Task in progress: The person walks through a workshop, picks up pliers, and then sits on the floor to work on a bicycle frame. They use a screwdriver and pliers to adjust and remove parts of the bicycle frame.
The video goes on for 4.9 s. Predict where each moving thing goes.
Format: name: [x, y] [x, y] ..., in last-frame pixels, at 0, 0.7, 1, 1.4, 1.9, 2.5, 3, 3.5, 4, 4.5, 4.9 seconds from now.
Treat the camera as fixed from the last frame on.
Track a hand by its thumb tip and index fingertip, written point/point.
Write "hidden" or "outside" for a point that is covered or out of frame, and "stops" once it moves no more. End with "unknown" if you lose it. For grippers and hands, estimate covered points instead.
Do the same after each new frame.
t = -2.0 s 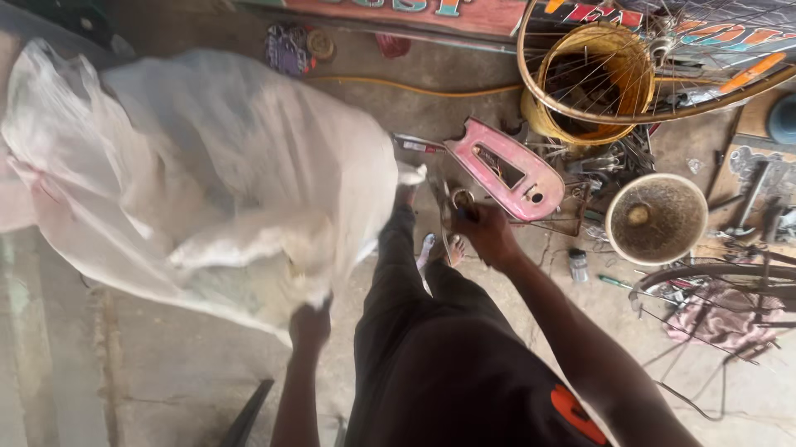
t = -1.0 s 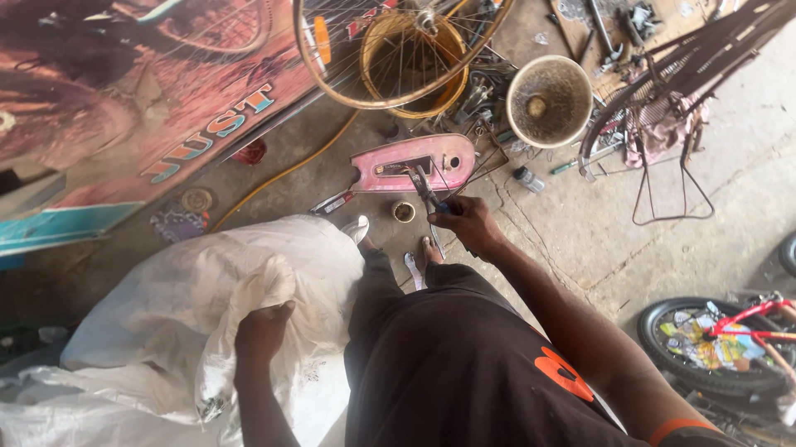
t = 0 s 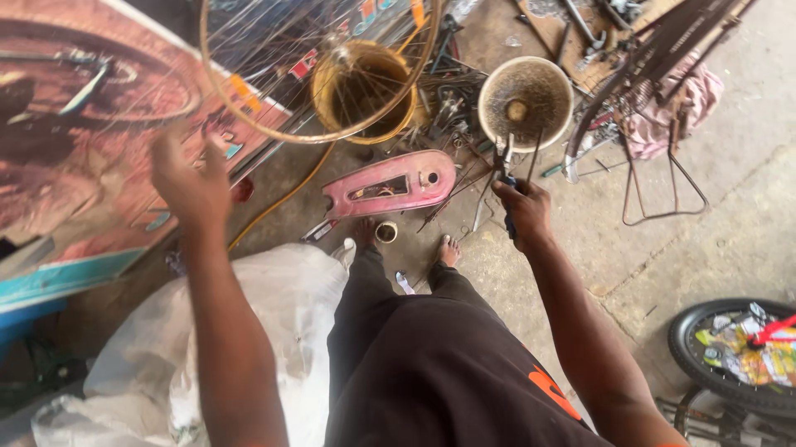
spoked wheel rim with orange reflectors: [330, 43] [323, 34] [334, 42] [304, 86] [213, 224] [243, 247] [247, 241] stops
yellow bucket: [363, 92] [363, 92] [363, 92] [363, 92] [363, 92] [363, 92] [363, 92] [356, 89] [347, 106] [331, 146] [329, 150]
blue-handled pliers: [504, 180] [473, 195] [465, 196] [447, 171] [411, 158] [421, 168] [412, 193] [445, 197] [433, 198] stops
thin flat metal file: [534, 161] [509, 199] [500, 197] [482, 161] [440, 135] [452, 151] [435, 185] [464, 202] [451, 203] [453, 200] [446, 200]
left hand: [212, 141]/[188, 126] [240, 2]/outside [246, 20]/outside [227, 104]/[198, 100] [190, 217]/[186, 209] [231, 279]/[226, 276] [322, 169]/[308, 184] [339, 97]/[316, 109] [326, 122]/[313, 112] [313, 181]/[309, 180] [314, 189]/[308, 192]
right hand: [496, 183]/[498, 184] [463, 210]/[467, 217] [453, 207]/[458, 214] [439, 182]/[444, 192] [404, 171]/[413, 175] [416, 182]/[425, 188] [408, 196]/[410, 196] [437, 204]/[439, 206] [425, 205]/[432, 205] stops

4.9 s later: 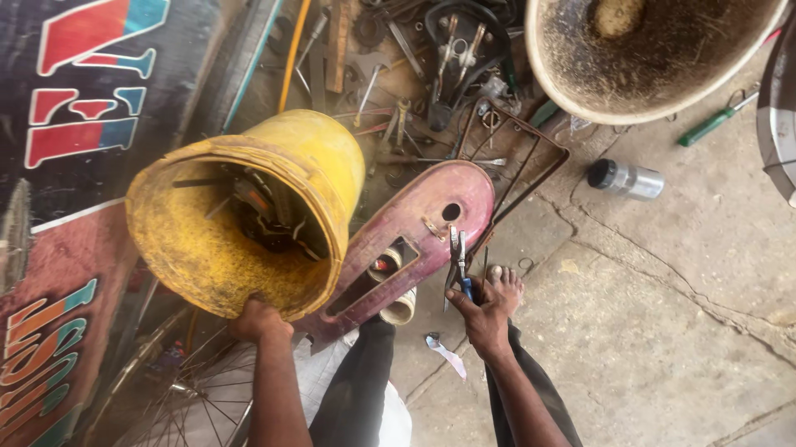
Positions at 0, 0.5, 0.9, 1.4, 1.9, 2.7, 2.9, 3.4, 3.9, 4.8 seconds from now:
blue-handled pliers: [459, 266] [447, 262] [445, 263] [443, 266] [465, 253] [363, 122] [412, 154] [489, 1] [469, 231] outside
thin flat metal file: [484, 267] hidden hidden hidden hidden hidden hidden hidden hidden outside
black bicycle saddle: [463, 56] [463, 56] [463, 56] [463, 56] [463, 56] [368, 65] [377, 68] stops
left hand: [246, 293]/[243, 291] [258, 283]/[259, 290] [253, 293]/[257, 295] [256, 289]/[260, 293] [260, 283]/[263, 283] [257, 282]/[243, 280] [257, 284]/[243, 283] [257, 285]/[241, 283] [248, 269]/[251, 285] outside
right hand: [444, 292]/[459, 284] [428, 283]/[449, 270] [430, 281]/[445, 273] [426, 283]/[441, 272] [449, 261]/[459, 261] [364, 126]/[373, 129] [409, 165]/[410, 160] [468, 25]/[490, 3] [453, 222]/[463, 211] outside

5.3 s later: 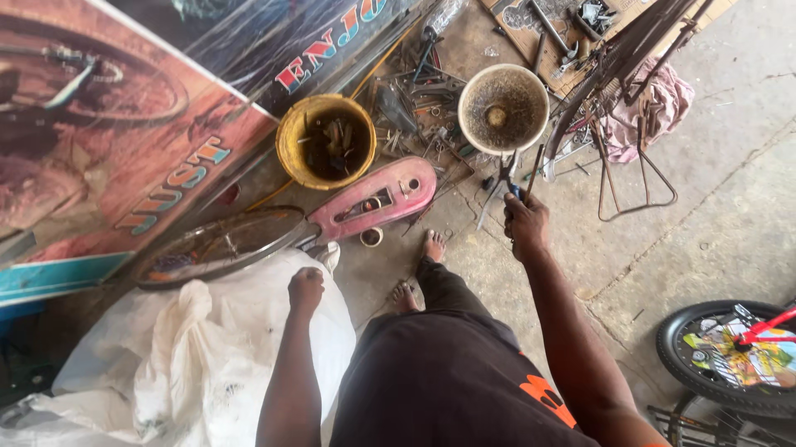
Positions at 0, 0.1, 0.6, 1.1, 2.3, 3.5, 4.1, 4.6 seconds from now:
blue-handled pliers: [504, 183] [498, 194] [528, 264] [581, 264] outside outside outside outside
thin flat metal file: [534, 171] [527, 185] [560, 257] [617, 257] outside outside outside hidden
left hand: [324, 266]/[326, 267] [320, 272]/[323, 272] [353, 316]/[349, 319] [370, 309]/[366, 311] [693, 224]/[666, 221] outside outside outside
right hand: [507, 196]/[504, 195] [502, 209]/[500, 207] [534, 280]/[530, 276] [591, 286]/[583, 277] outside outside outside outside

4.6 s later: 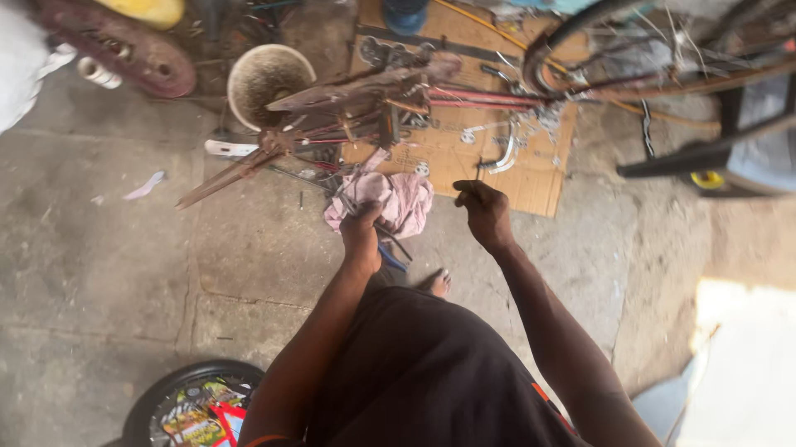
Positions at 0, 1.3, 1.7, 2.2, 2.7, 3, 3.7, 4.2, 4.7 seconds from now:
blue-handled pliers: [377, 238] [371, 229] [388, 231] [383, 234] [383, 236] [384, 234] [389, 225] [374, 222] [363, 261]
thin flat metal file: hidden hidden hidden hidden hidden hidden hidden [480, 109] [480, 192]
left hand: [379, 206]/[380, 206] [352, 212]/[355, 210] [364, 215]/[364, 213] [359, 223]/[365, 220] [360, 226]/[364, 222] [357, 223]/[366, 221] [364, 214]/[363, 211] [353, 202]/[356, 204] [345, 238]/[355, 240]
right hand: [466, 194]/[458, 186] [449, 86]/[447, 55] [446, 88]/[450, 74] [446, 83]/[451, 75] [445, 81]/[450, 73] [446, 80]/[451, 73] [469, 94]/[471, 88] [480, 121]/[481, 126] [476, 208]/[475, 208]

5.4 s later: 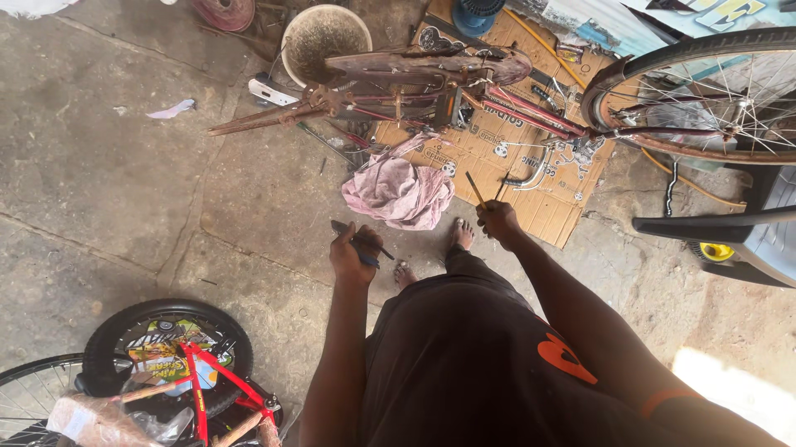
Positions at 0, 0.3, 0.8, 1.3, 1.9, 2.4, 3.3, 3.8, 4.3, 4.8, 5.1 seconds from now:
blue-handled pliers: [361, 242] [358, 240] [356, 238] [356, 240] [361, 238] [368, 235] [376, 240] [343, 241] [341, 247] [374, 237] [385, 232]
thin flat metal file: [476, 192] [484, 193] [478, 192] [484, 192] [491, 194] [496, 196] [422, 183] [415, 217] [408, 253] [401, 292] [411, 285]
left hand: [350, 218]/[363, 222] [349, 216]/[363, 221] [343, 216]/[359, 220] [342, 218]/[359, 222] [350, 217]/[362, 219] [357, 212]/[372, 217] [365, 218]/[377, 217] [335, 232]/[347, 232] [327, 248]/[349, 247] [357, 239]/[383, 240] [379, 229]/[391, 234]
right hand: [473, 205]/[470, 208] [480, 208]/[476, 208] [477, 206]/[473, 204] [484, 207]/[479, 205] [488, 208]/[484, 208] [493, 207]/[488, 209] [429, 198]/[421, 196] [370, 259]/[356, 246] [378, 262]/[374, 248] [381, 268]/[380, 263] [395, 263]/[389, 254]

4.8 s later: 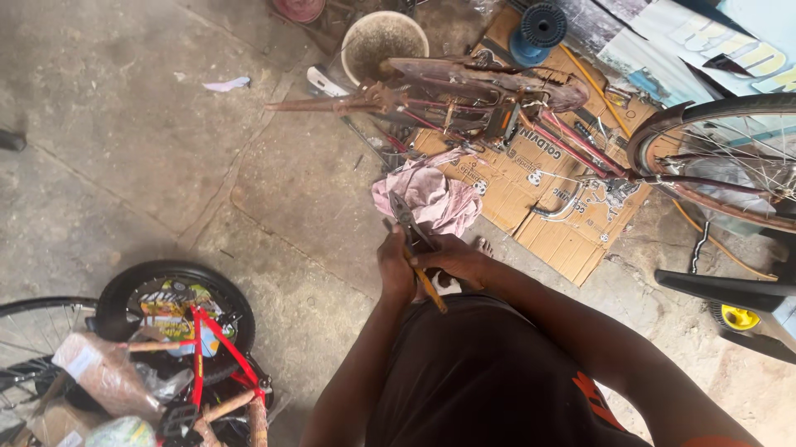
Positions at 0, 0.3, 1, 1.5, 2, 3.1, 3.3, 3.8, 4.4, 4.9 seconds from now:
blue-handled pliers: [412, 230] [422, 227] [457, 218] [468, 269] [463, 265] hidden hidden [414, 176] stops
thin flat metal file: [428, 288] [438, 283] [475, 245] [464, 282] [457, 290] hidden hidden hidden hidden hidden
red-handled screwdriver: hidden hidden hidden hidden hidden hidden hidden [422, 176] [480, 171] [482, 159]
left hand: [395, 228]/[419, 234] [417, 223]/[427, 231] [397, 273]/[384, 286] [373, 292]/[356, 308] [377, 289]/[363, 296] [459, 118]/[452, 110] [459, 118]/[455, 109] [449, 119]/[447, 107] [451, 120]/[453, 89] [453, 125]/[465, 89]
right hand: [414, 261]/[411, 257] [427, 259]/[421, 250] [466, 240]/[453, 229] [461, 276]/[454, 284] [455, 281]/[457, 285] [395, 162]/[394, 154] [387, 148]/[387, 140] [418, 174]/[418, 167] [489, 191]/[492, 176] [486, 183]/[493, 167]

